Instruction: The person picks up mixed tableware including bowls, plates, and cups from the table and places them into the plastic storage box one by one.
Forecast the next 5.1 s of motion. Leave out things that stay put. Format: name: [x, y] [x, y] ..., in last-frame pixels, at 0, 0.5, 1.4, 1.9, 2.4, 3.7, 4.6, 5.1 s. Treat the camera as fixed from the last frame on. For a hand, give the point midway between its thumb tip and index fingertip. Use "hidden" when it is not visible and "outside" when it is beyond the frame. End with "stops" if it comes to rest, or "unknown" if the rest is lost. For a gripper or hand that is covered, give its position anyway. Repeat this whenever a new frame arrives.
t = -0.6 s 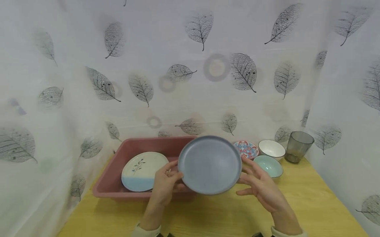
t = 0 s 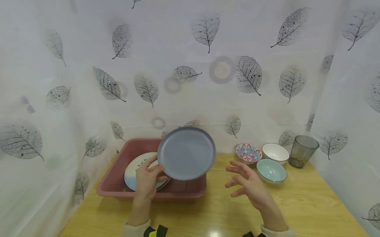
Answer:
grey-blue plate: [186, 153] [169, 149] [153, 154] [148, 159] [147, 160] [148, 164] [148, 168] [147, 168]
left hand: [161, 160] [147, 160] [133, 164] [129, 167] [126, 167] [128, 169] [127, 178] [127, 178]
right hand: [230, 169] [219, 174] [201, 182] stops

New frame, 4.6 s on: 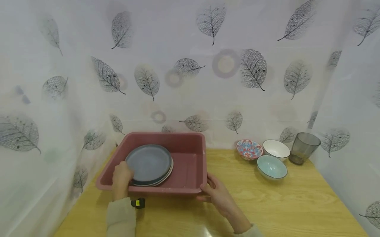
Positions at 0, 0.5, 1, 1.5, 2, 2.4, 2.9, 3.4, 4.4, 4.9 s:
left hand: [127, 173] [127, 173] [127, 171] [128, 169] [128, 169] [128, 171] [128, 157] [133, 152] [143, 157] [144, 157]
right hand: [201, 178] [201, 178] [201, 179] [202, 179] [202, 179] [202, 180] [206, 180] [211, 179] [226, 174] [249, 166]

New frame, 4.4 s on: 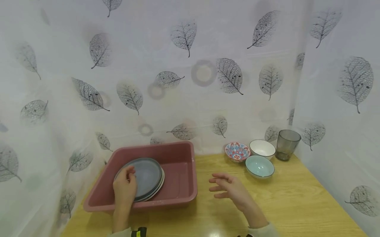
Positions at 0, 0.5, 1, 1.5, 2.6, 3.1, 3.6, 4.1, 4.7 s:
right hand: [214, 178] [235, 167] [270, 158] [288, 163] [275, 168] [272, 167] [269, 166] stops

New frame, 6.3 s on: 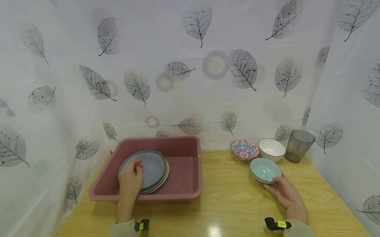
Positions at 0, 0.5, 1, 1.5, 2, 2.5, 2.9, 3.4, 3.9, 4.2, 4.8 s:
light teal bowl: [265, 170] [268, 170] [269, 166] [266, 161] [265, 158] [259, 158] [248, 162] [233, 169] [223, 179] [221, 183] [219, 185]
left hand: [138, 163] [139, 163] [141, 163] [147, 162] [156, 162] [169, 164] [179, 169] [195, 174] [203, 178] stops
right hand: [276, 174] [279, 174] [278, 168] [275, 163] [273, 159] [268, 157] [260, 160] [243, 166] [233, 174] [231, 175] [229, 176]

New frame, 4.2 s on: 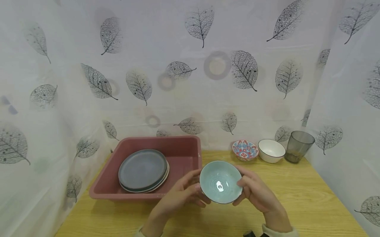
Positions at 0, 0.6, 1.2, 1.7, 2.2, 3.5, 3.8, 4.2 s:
light teal bowl: [221, 182] [219, 184] [216, 182] [211, 177] [207, 174] [198, 151] [193, 152] [187, 151]
left hand: [204, 179] [204, 179] [202, 177] [197, 174] [193, 172] [185, 154] [181, 154] [176, 154]
right hand: [231, 174] [229, 175] [226, 174] [224, 170] [222, 168] [206, 171] [199, 178] [197, 181]

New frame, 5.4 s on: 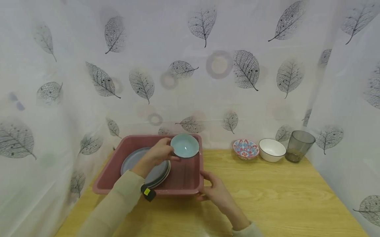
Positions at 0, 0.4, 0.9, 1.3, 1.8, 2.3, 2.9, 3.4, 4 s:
light teal bowl: [185, 146] [185, 149] [186, 148] [185, 151] [185, 152] [185, 153] stops
left hand: [174, 147] [175, 150] [175, 149] [174, 151] [174, 154] [175, 156] [176, 156] [174, 152] [170, 142]

